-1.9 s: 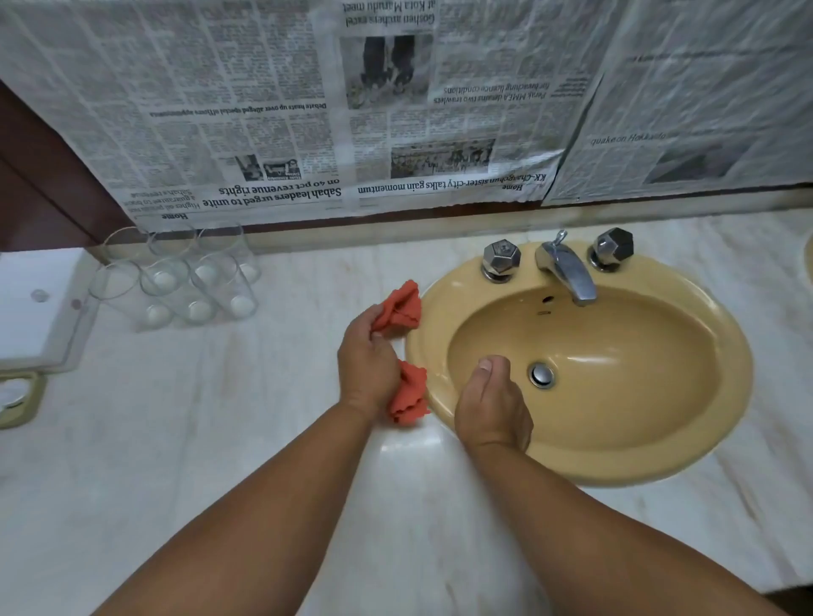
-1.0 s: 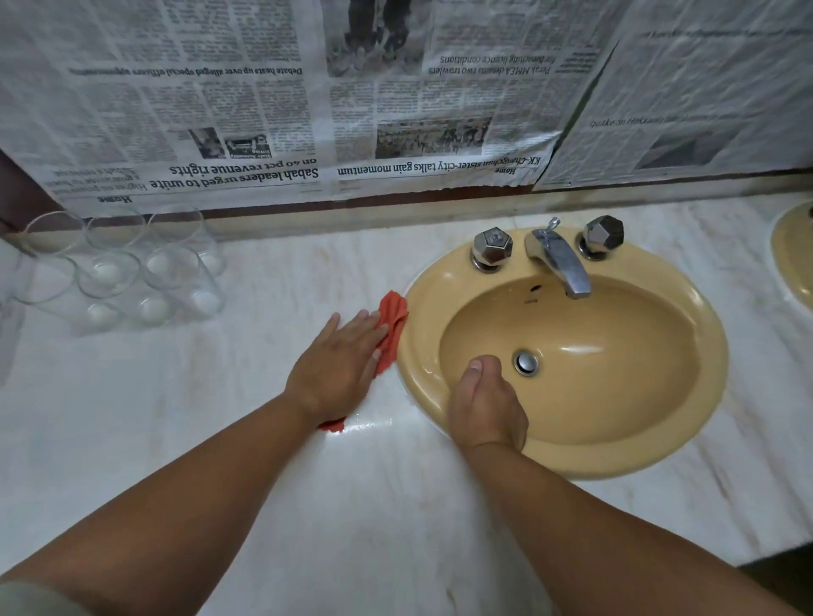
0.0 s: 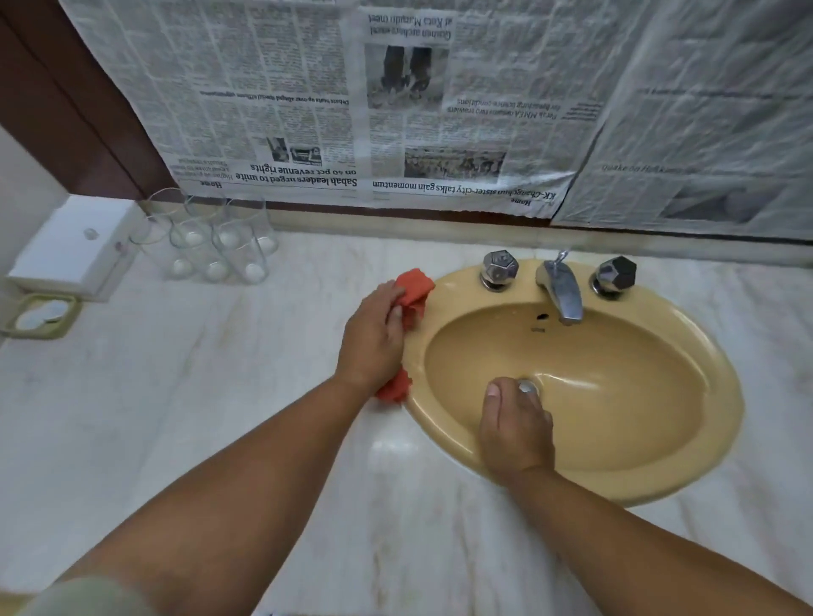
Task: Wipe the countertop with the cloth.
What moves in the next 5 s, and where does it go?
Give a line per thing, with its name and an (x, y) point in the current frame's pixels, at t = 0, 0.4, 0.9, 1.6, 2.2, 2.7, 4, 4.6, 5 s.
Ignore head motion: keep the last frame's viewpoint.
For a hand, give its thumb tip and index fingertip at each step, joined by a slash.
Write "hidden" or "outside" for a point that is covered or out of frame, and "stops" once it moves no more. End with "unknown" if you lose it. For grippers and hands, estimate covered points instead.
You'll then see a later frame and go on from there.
red cleaning cloth: (405, 328) (432, 334) (414, 438) (564, 353) (750, 177) (743, 155) (764, 128) outside (784, 134)
left hand: (394, 309)/(401, 286) (427, 357)/(434, 342) (499, 445)/(490, 443) (574, 355)/(568, 342) outside (717, 183)/(706, 182) (724, 145)/(747, 105) outside (748, 172)/(735, 176)
right hand: (501, 392)/(493, 403) (504, 387)/(496, 397) (560, 392)/(545, 389) (553, 417)/(594, 298) (741, 167)/outside (755, 166)/(779, 165) (740, 196)/(787, 188) (801, 151)/outside (795, 137)/outside

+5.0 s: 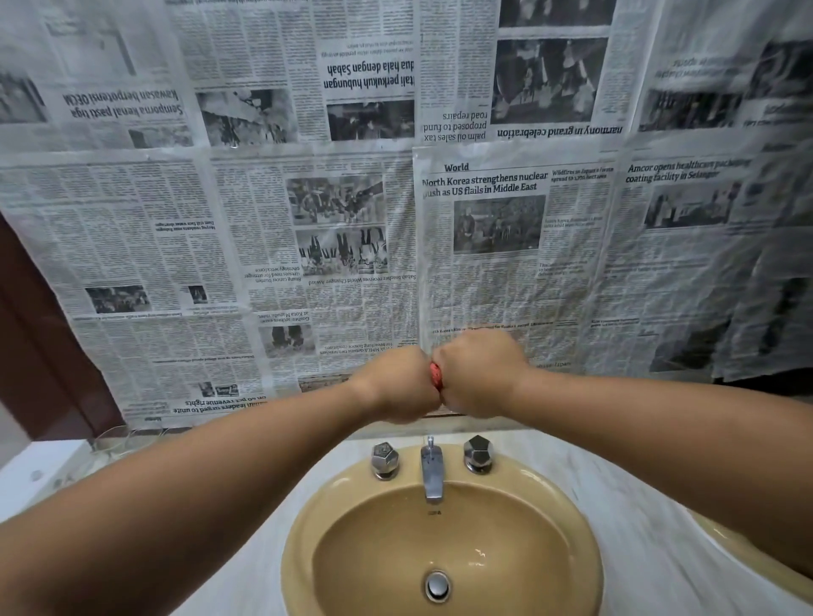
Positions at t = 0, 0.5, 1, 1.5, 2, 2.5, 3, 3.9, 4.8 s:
red cleaning cloth: (434, 375) (439, 388) (366, 384) (210, 413) (31, 457) outside (8, 392) (6, 373) outside
left hand: (428, 394)/(419, 398) (428, 384)/(421, 380) (377, 406)/(371, 405) (169, 370)/(190, 384) (20, 417)/(81, 384) outside outside outside outside
right hand: (445, 374)/(461, 380) (446, 421)/(451, 408) (394, 380)/(395, 370) (208, 345)/(199, 333) (54, 383)/(20, 326) (69, 381)/(63, 384) (54, 279)/(82, 302) (80, 345)/(91, 343) (56, 332)/(51, 334)

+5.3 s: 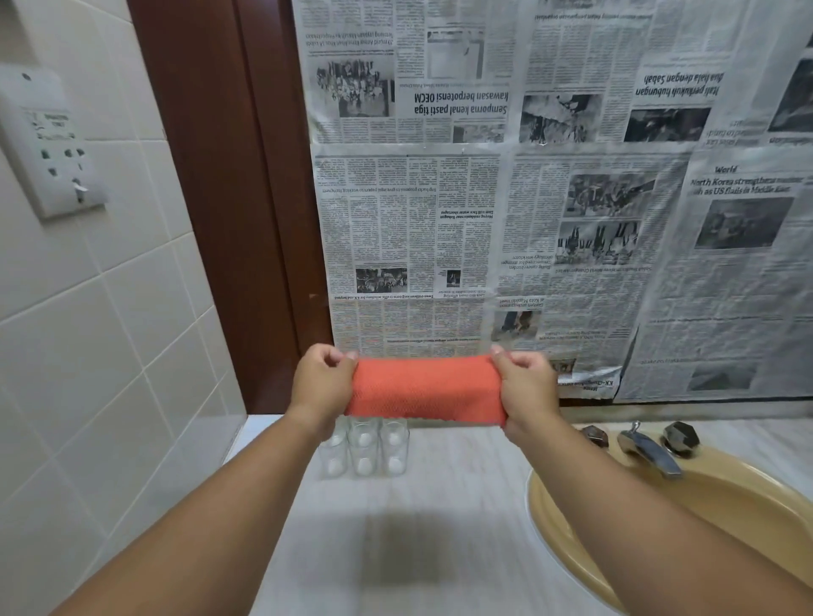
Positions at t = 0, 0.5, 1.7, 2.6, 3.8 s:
red cleaning cloth: (426, 389) (425, 409) (434, 396) (428, 398) (483, 364)
left hand: (352, 352)/(343, 363) (385, 341)/(383, 347) (431, 413)/(421, 336) (407, 375)/(400, 371) (469, 410)/(495, 378)
right hand: (492, 347)/(498, 356) (465, 374)/(473, 356) (424, 368)/(417, 360) (463, 371)/(466, 356) (464, 327)/(464, 337)

